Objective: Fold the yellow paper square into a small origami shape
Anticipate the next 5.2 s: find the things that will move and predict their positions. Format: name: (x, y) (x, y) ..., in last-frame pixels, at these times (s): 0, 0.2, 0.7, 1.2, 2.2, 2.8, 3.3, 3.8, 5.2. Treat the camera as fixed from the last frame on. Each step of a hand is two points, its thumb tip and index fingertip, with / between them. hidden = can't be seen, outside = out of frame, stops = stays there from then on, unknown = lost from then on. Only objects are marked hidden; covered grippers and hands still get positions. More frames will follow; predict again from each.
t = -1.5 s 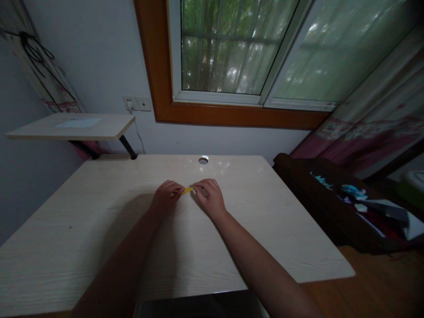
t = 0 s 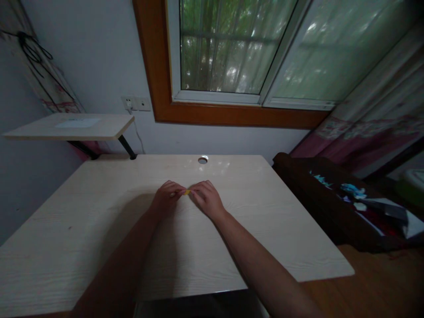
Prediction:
yellow origami paper: (187, 192) (188, 192) (189, 192) (193, 184) (190, 189) (189, 198) (182, 187) (185, 187) (190, 191)
left hand: (186, 192)/(186, 192) (186, 192)/(188, 192) (183, 191)/(185, 192) (174, 184)/(176, 185) (189, 197)/(192, 185) (187, 195)/(189, 192) (181, 189)/(180, 177) (177, 190)/(184, 186) (187, 196)/(192, 191)
right hand: (192, 193)/(190, 192) (192, 193)/(190, 192) (198, 189)/(194, 190) (205, 183)/(202, 184) (198, 188)/(195, 188) (195, 190)/(193, 192) (190, 198)/(185, 193) (193, 192)/(189, 190) (197, 191)/(197, 189)

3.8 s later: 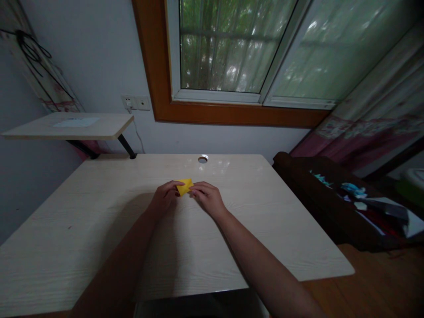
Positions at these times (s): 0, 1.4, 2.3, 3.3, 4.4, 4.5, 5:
left hand: (177, 189)/(184, 186) (187, 196)/(192, 190) (187, 193)/(187, 193) (184, 190)/(185, 191) (184, 190)/(185, 179) (185, 191)/(187, 181) (182, 188)/(184, 192)
right hand: (193, 192)/(189, 190) (197, 190)/(197, 188) (192, 193)/(190, 190) (194, 191)/(192, 188) (201, 185)/(199, 185) (200, 186)/(198, 187) (196, 189)/(194, 184)

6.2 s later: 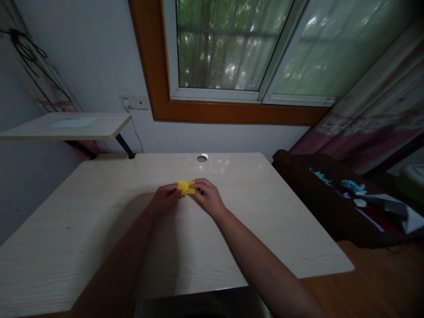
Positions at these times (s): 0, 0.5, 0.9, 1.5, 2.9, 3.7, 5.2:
left hand: (182, 191)/(182, 196) (179, 193)/(184, 185) (181, 191)/(183, 186) (183, 193)/(183, 192) (184, 191)/(182, 180) (184, 191)/(184, 184) (185, 192)/(185, 187)

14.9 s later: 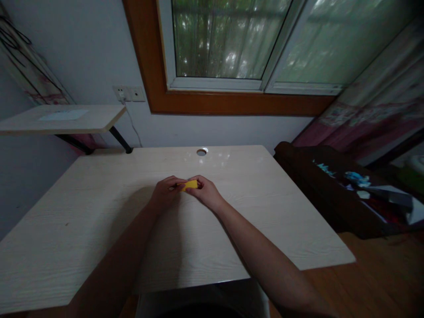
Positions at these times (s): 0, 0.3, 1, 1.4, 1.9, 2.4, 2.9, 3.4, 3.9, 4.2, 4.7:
left hand: (185, 185)/(188, 183) (183, 183)/(186, 180) (180, 181)/(182, 177) (183, 184)/(185, 177) (184, 183)/(185, 175) (182, 182)/(184, 175) (183, 182)/(184, 175) (183, 182)/(184, 175) (183, 182)/(186, 180) stops
right hand: (187, 190)/(189, 184) (189, 187)/(192, 181) (194, 181)/(197, 173) (190, 187)/(190, 179) stops

